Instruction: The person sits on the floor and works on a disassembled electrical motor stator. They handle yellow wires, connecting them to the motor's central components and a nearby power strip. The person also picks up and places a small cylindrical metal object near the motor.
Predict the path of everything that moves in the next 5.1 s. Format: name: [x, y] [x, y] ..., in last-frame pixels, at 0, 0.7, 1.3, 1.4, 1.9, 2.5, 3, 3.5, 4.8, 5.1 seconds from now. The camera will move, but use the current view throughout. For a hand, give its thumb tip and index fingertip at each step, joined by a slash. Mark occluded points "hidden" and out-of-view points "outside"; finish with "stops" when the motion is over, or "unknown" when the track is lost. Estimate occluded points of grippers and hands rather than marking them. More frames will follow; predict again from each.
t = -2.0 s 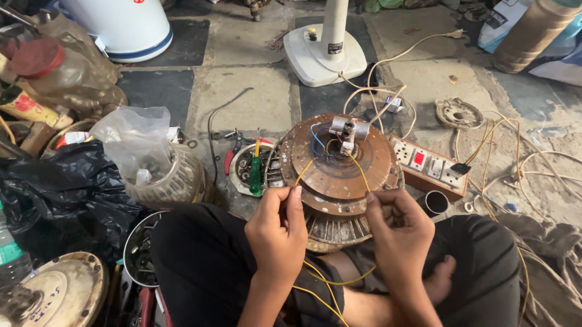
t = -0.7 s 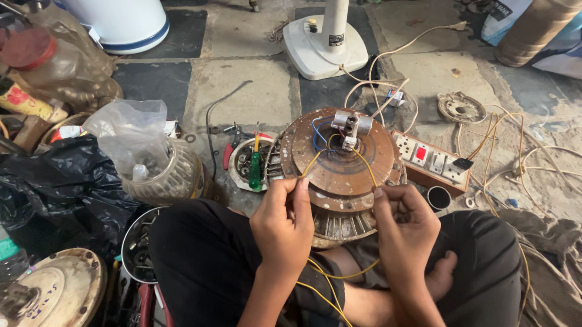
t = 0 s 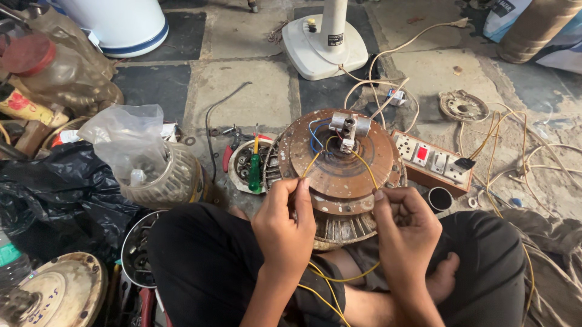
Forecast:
yellow test wire: [306, 170] [308, 178] [295, 178] [295, 178] [291, 177] [271, 174] [236, 174] [239, 175] [263, 177] [280, 174]
yellow test wire: [374, 180] [409, 184] [402, 189] [402, 189] [403, 189] [341, 181] [341, 136] [373, 145] [402, 114] [404, 97]
motor shaft with silver capacitor: [350, 126] [350, 126] [350, 126] [350, 126] [350, 126] [350, 126] [350, 126] [350, 126] [326, 134] [330, 133]
left hand: [305, 182]/[300, 187] [305, 192]/[300, 196] [293, 193]/[288, 198] [292, 193]/[287, 197] [288, 193]/[285, 198] [266, 191]/[265, 196] [233, 193]/[237, 198] [238, 193]/[243, 198] [259, 194]/[259, 199] [277, 190]/[277, 196]
right hand: [379, 195]/[377, 194] [414, 202]/[413, 205] [407, 207]/[406, 211] [406, 207]/[405, 211] [407, 208]/[406, 211] [350, 198]/[349, 196] [345, 153]/[344, 151] [378, 163]/[375, 160] [405, 129]/[396, 133] [410, 113]/[400, 118]

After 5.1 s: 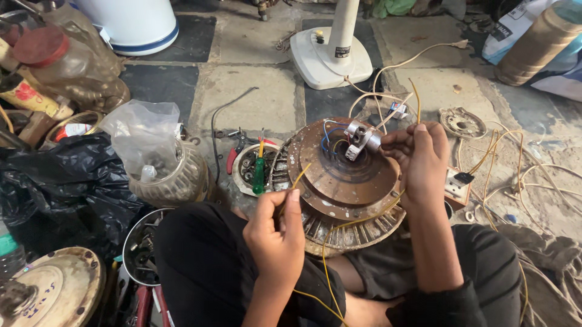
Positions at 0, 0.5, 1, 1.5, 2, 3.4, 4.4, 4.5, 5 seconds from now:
yellow test wire: [298, 178] [317, 172] [303, 179] [294, 179] [279, 182] [310, 177] [318, 166] stops
yellow test wire: [418, 111] [415, 106] [541, 176] [449, 202] [424, 140] [423, 138] [374, 187] stops
left hand: [295, 193]/[293, 199] [314, 186]/[310, 194] [300, 194]/[297, 200] [290, 197]/[289, 201] [276, 198]/[276, 206] [307, 193]/[304, 199] [314, 181]/[311, 188] stops
right hand: [423, 126]/[413, 130] [420, 117]/[411, 120] [551, 158]/[521, 152] [450, 215]/[444, 216] [419, 154]/[410, 155] [422, 155]/[417, 159] [375, 203]/[379, 212] stops

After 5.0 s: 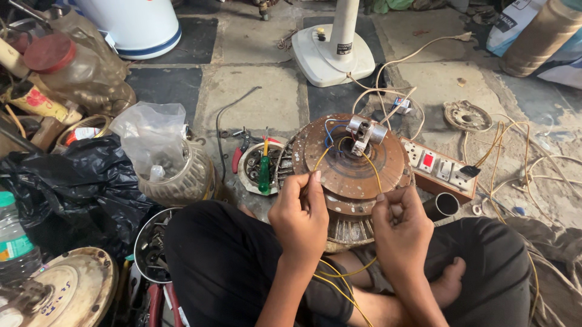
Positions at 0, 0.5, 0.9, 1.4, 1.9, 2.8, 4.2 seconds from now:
right hand: [380, 196]/[383, 207] [380, 195]/[384, 206] [377, 196]/[382, 207] [366, 201]/[373, 210] [371, 201]/[376, 210] [374, 201]/[378, 210] [384, 194]/[388, 207]

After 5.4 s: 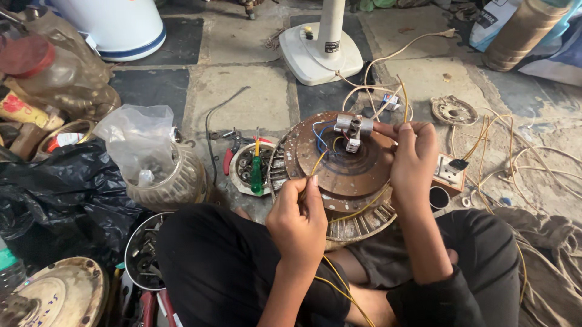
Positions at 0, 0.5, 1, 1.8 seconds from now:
yellow test wire: [406, 109] [397, 106] [381, 258] [379, 181]
right hand: [406, 123]/[401, 128] [401, 120]/[395, 124] [397, 175]/[399, 181] [384, 196]/[386, 205]

